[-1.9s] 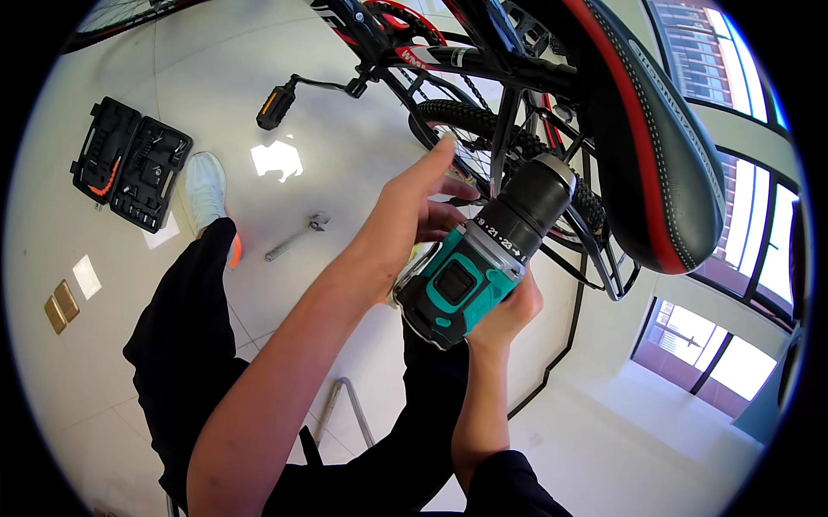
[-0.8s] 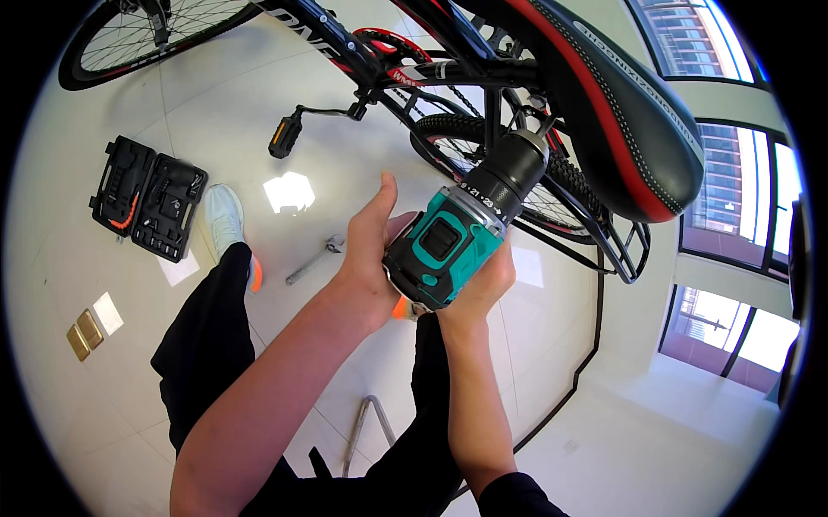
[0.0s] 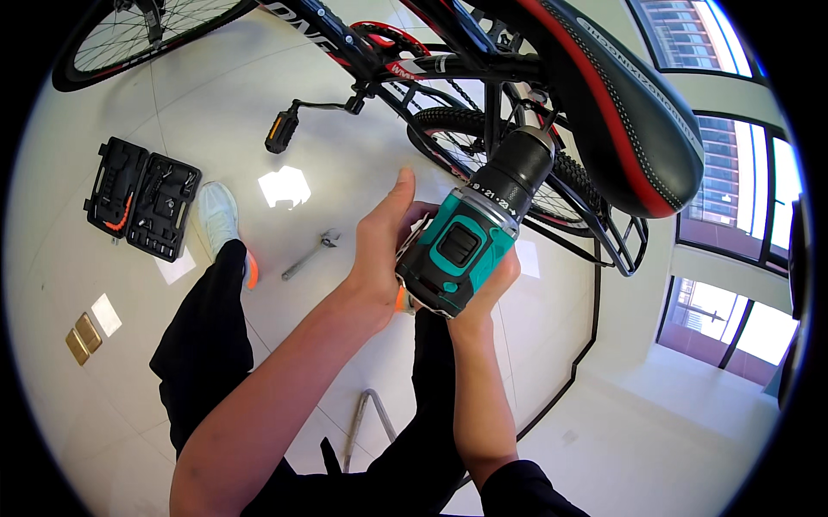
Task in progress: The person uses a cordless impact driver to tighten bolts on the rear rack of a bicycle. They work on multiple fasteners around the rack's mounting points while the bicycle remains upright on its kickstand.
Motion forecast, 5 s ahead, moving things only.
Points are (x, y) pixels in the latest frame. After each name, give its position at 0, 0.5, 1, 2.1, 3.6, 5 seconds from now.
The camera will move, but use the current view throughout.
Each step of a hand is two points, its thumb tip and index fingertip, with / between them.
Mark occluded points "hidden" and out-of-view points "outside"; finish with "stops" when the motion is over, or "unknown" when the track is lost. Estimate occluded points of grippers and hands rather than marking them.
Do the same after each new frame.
teal and black cordless driver: (470, 235) (477, 231) (474, 230) (469, 228) (480, 280) (445, 226)
left hand: (406, 164)/(447, 206) (413, 167)/(454, 208) (413, 168)/(455, 208) (415, 173)/(447, 207) (483, 174)/(479, 178) (397, 186)/(399, 202)
right hand: (433, 229)/(470, 203) (442, 229)/(476, 203) (441, 227)/(472, 205) (432, 226)/(469, 199) (439, 291)/(454, 275) (410, 258)/(413, 242)

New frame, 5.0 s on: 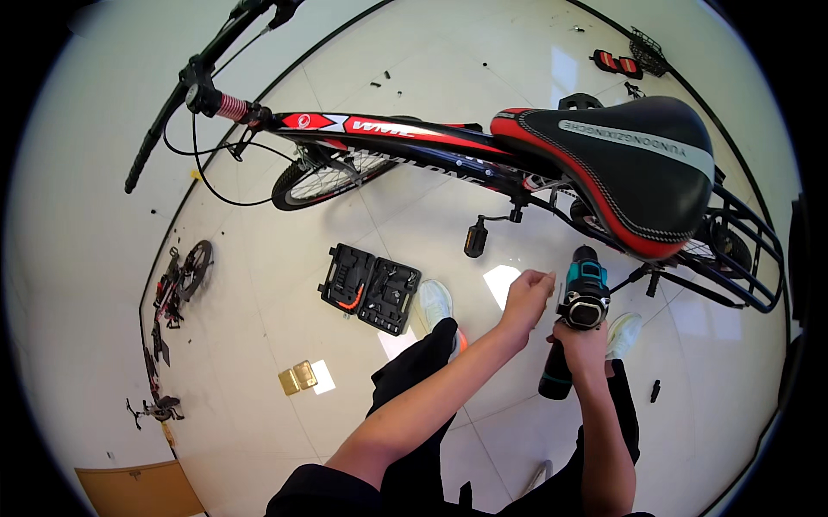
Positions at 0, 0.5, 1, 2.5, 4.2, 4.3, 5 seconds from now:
teal and black cordless driver: (583, 297) (577, 297) (579, 277) (568, 275) (593, 285) (594, 284) (627, 304)
left hand: (548, 272)/(553, 284) (563, 285)/(583, 296) (552, 274)/(583, 281) (547, 273)/(575, 281) (574, 275)/(603, 287) (573, 276)/(604, 288) (615, 301)/(632, 323)
right hand: (556, 324)/(561, 313) (560, 318)/(560, 309) (561, 304)/(559, 293) (554, 309)/(548, 289) (597, 330)/(612, 323) (598, 332)/(612, 323) (622, 355)/(632, 345)

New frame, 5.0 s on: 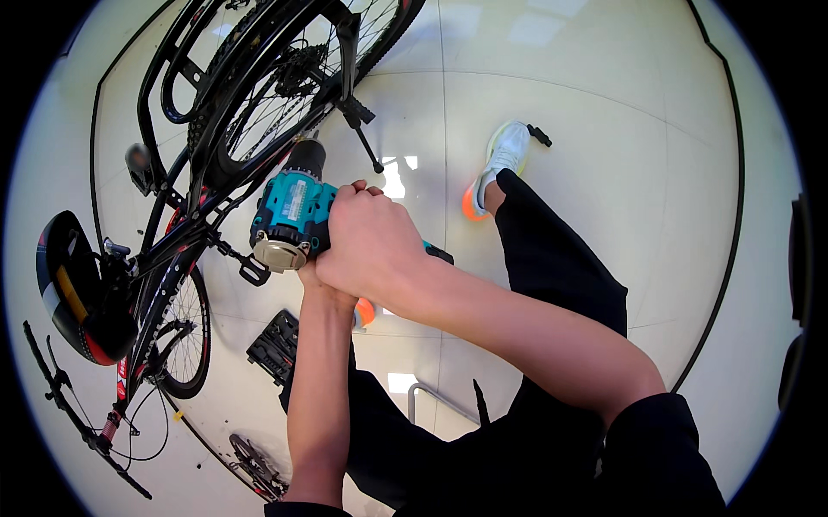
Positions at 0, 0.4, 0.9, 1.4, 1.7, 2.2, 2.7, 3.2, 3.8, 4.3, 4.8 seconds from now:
teal and black cordless driver: (294, 213) (295, 231) (296, 260) (292, 243) (284, 251) (275, 260) (253, 268) (241, 282) stops
left hand: (294, 219)/(346, 192) (294, 234)/(351, 204) (277, 228)/(324, 196) (303, 214)/(332, 194) (288, 219)/(318, 200) (273, 231)/(307, 211) (251, 239)/(284, 212) (233, 258)/(272, 224) stops
right hand: (342, 255)/(357, 218) (344, 273)/(358, 239) (353, 271)/(340, 222) (351, 264)/(350, 237) (341, 271)/(332, 230) (336, 281)/(326, 236) (311, 290)/(301, 244) (305, 302)/(286, 253) (300, 300)/(280, 246) (301, 305)/(281, 245) (289, 302)/(284, 266)

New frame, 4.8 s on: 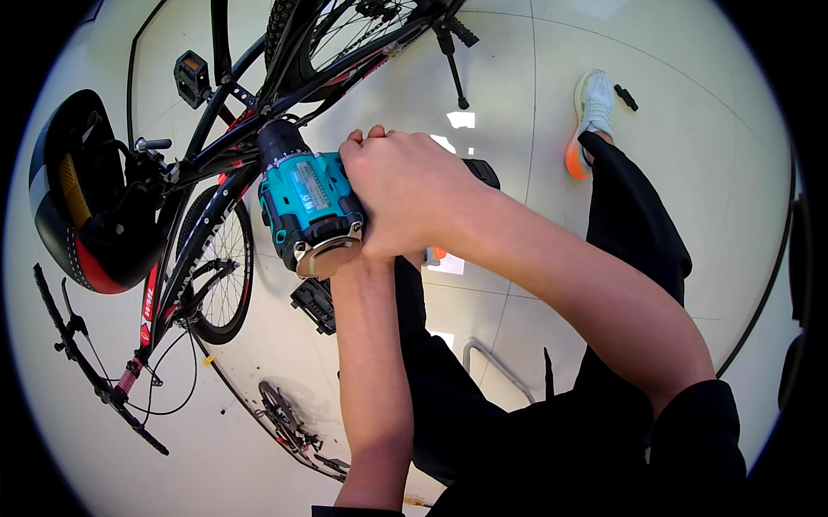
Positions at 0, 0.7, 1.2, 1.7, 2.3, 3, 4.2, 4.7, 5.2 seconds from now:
right hand: (383, 226)/(379, 182) (380, 228)/(379, 183) (392, 232)/(371, 161) (391, 233)/(371, 159) (392, 226)/(377, 174) (389, 234)/(373, 166) (388, 235)/(378, 176) stops

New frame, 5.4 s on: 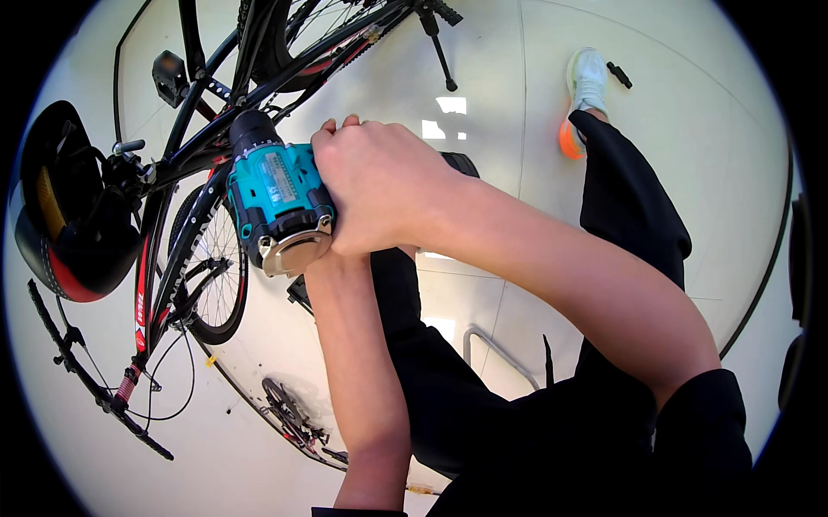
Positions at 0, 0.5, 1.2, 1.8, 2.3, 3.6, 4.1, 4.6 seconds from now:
left hand: (268, 161)/(321, 129) (274, 155)/(327, 124) (271, 159)/(323, 130) (269, 155)/(322, 126) (276, 143)/(326, 117) (281, 152)/(327, 131) stops
right hand: (360, 223)/(352, 167) (369, 217)/(359, 158) (368, 217)/(357, 162) (361, 209)/(347, 157) (378, 206)/(319, 125) (372, 209)/(324, 142) (370, 211)/(317, 143) (365, 209)/(313, 144)

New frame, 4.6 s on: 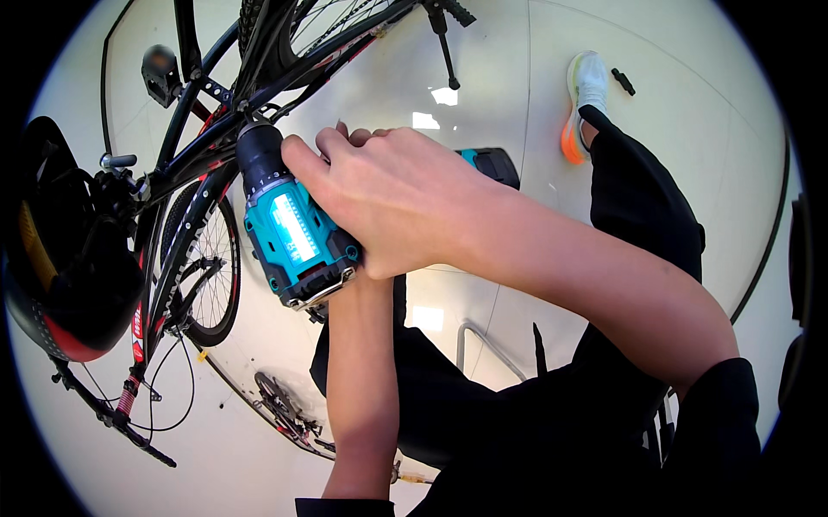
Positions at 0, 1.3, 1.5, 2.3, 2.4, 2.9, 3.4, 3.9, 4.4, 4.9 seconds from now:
teal and black cordless driver: (295, 227) (286, 173) (346, 174) (304, 210) (302, 200) (295, 197) (288, 226) (332, 209) (314, 210) (295, 217)
left hand: (284, 168)/(334, 148) (315, 175)/(359, 183) (351, 165)/(395, 195) (309, 190)/(358, 180) (308, 189)/(355, 180) (310, 187)/(343, 188) (323, 164)/(358, 122) (340, 151)/(369, 113) (310, 167)/(368, 134) (297, 168)/(355, 124)
right hand: (379, 227)/(325, 159) (351, 165)/(346, 130) (432, 97)/(435, 85) (436, 310)/(424, 232) (436, 311)/(422, 233) (423, 296)/(410, 213) (400, 258)/(385, 179) (417, 226)/(393, 178) (392, 214)/(373, 164) (385, 224)/(366, 174)

